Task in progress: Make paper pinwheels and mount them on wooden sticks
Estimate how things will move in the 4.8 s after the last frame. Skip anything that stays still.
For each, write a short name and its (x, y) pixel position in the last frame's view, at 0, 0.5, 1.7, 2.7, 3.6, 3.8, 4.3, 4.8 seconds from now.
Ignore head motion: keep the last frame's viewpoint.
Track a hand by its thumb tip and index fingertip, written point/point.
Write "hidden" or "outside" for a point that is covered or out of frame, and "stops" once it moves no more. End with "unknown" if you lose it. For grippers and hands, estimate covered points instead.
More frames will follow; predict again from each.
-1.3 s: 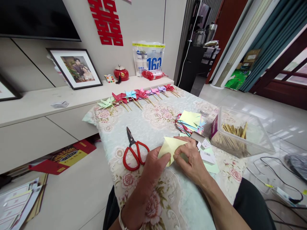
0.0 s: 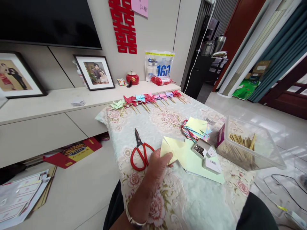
pale yellow paper pinwheel: (175, 151) (180, 154) (181, 153) (175, 154) stops
left hand: (173, 154)/(173, 150) (179, 159)/(181, 156) (169, 146)/(174, 148) (176, 153)/(176, 149) (175, 155)/(176, 152) (176, 156)/(176, 152) (175, 156)/(176, 153) (177, 158)/(177, 155)

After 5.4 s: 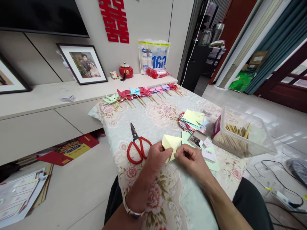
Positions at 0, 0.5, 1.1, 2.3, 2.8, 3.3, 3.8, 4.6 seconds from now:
pale yellow paper pinwheel: (171, 146) (173, 146) (174, 146) (175, 160) (176, 159) (179, 158) (182, 150) (172, 149)
left hand: (174, 150)/(175, 146) (174, 150)/(175, 147) (175, 151)/(176, 147) (171, 163)/(173, 163) (170, 164)/(170, 164) (176, 156)/(174, 156) (185, 154)/(182, 148) (172, 148)/(172, 145)
right hand: (175, 153)/(178, 158) (176, 154)/(181, 159) (176, 153)/(181, 158) (180, 157)/(177, 136) (177, 162)/(173, 139) (178, 159)/(177, 136) (183, 150)/(187, 131) (183, 152)/(178, 152)

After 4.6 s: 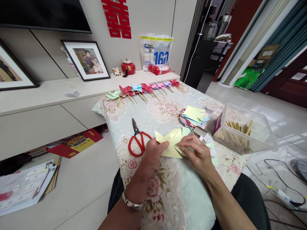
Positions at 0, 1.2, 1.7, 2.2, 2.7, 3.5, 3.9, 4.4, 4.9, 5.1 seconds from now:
pale yellow paper pinwheel: (171, 143) (172, 144) (171, 144) (172, 146) (172, 145) (175, 147) (174, 155) (174, 156) (175, 155) (178, 150)
left hand: (171, 143)/(171, 140) (172, 147)/(172, 147) (173, 149)/(172, 149) (174, 150)/(172, 149) (174, 149)/(172, 149) (174, 150)/(173, 151) (169, 158)/(169, 158) (170, 160)/(169, 159) (172, 156)/(172, 156) (175, 148)/(175, 147)
right hand: (182, 147)/(177, 146) (177, 151)/(176, 153) (177, 148)/(177, 153) (178, 149)/(178, 154) (178, 149)/(179, 155) (185, 145)/(184, 146) (179, 153)/(177, 134) (177, 158)/(170, 136) (178, 156)/(175, 133) (181, 151)/(182, 130)

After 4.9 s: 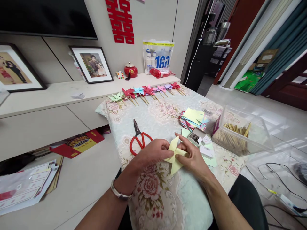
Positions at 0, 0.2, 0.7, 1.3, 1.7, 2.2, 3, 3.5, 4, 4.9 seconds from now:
pale yellow paper pinwheel: (175, 155) (177, 150) (177, 147) (170, 146) stops
left hand: (171, 155)/(171, 155) (174, 148)/(175, 147) (179, 150)/(179, 147) (172, 146)/(173, 144) (172, 149)/(173, 147) (174, 151)/(174, 150) (174, 152)/(173, 152) (175, 151)/(175, 152) (175, 151)/(175, 151) (173, 151)/(176, 149)
right hand: (177, 156)/(175, 134) (180, 151)/(181, 131) (179, 148)/(180, 133) (181, 151)/(175, 149) (177, 155)/(174, 156) (176, 153)/(175, 155) (176, 151)/(176, 155) (176, 151)/(176, 152) (177, 151)/(173, 152) (181, 145)/(180, 138)

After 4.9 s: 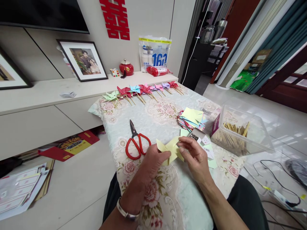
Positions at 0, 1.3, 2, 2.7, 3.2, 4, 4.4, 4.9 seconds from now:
pale yellow paper pinwheel: (170, 150) (170, 145) (169, 145) (168, 144) (165, 141) (164, 140) (166, 142) (170, 145)
small metal thumbtack: hidden hidden hidden (170, 151) hidden hidden (176, 157) (172, 150)
left hand: (173, 154)/(175, 151) (172, 149)/(172, 147) (172, 149)/(172, 147) (171, 148)/(172, 146) (167, 144)/(167, 143) (167, 144)/(166, 143) (168, 146)/(168, 145) (172, 148)/(169, 148)
right hand: (181, 147)/(179, 139) (196, 135)/(195, 137) (199, 133)/(199, 138) (174, 153)/(174, 158) (180, 166)/(179, 169) (174, 165)/(171, 171) (178, 154)/(179, 160) (174, 147)/(174, 152)

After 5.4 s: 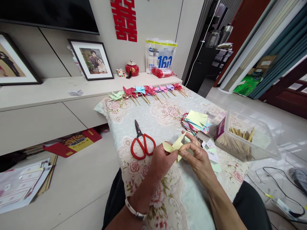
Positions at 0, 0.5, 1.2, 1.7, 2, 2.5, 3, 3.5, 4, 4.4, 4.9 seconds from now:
right hand: (180, 149)/(180, 153) (180, 149)/(180, 154) (180, 149)/(180, 153) (180, 150)/(187, 132) (180, 149)/(187, 133) (180, 149)/(185, 135) (181, 149)/(183, 137) (181, 149)/(182, 139) (181, 149)/(181, 141) stops

